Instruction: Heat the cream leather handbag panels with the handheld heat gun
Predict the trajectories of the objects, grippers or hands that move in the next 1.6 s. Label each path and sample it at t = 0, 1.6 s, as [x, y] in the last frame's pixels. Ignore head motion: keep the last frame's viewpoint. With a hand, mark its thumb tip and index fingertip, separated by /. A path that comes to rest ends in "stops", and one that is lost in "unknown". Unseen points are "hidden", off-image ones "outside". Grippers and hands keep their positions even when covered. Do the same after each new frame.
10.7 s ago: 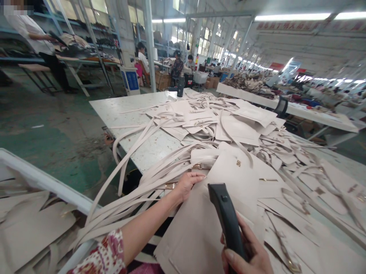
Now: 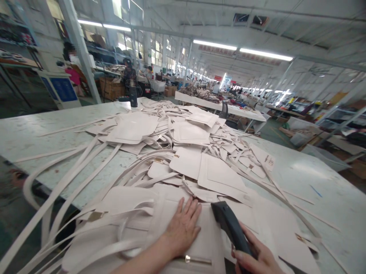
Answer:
black handheld heat gun: [232, 227] [189, 208]
cream leather handbag panel with straps: [160, 232] [135, 234]
left hand: [199, 228]/[203, 208] [167, 216]/[174, 203]
right hand: [233, 245]/[232, 220] [179, 201]/[181, 179]

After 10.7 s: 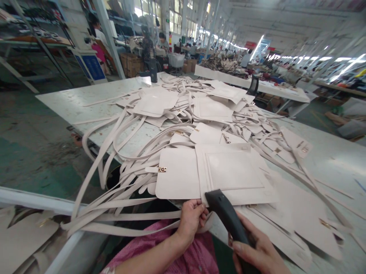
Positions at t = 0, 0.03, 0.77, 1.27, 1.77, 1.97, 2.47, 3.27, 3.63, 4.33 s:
black handheld heat gun: [230, 221] [229, 218] hidden hidden [238, 216] [234, 217] [237, 219] [239, 220] [218, 226] [216, 218]
cream leather handbag panel with straps: [214, 174] [215, 173] [211, 172] [212, 175] [214, 178] [209, 177] [210, 177] [210, 177] stops
left hand: [206, 203]/[207, 209] [206, 203]/[207, 209] [201, 189]/[202, 189] unknown
right hand: [233, 239]/[229, 210] [229, 233]/[227, 207] unknown

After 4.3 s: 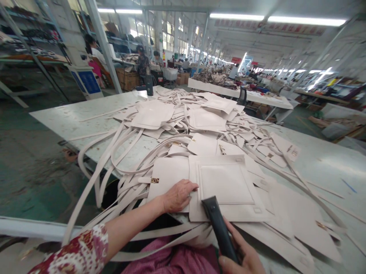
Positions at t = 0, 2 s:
black handheld heat gun: [220, 229] [216, 241]
left hand: [189, 199]/[199, 191] [192, 203]/[189, 207]
right hand: [221, 253]/[221, 217] [216, 266]/[214, 226]

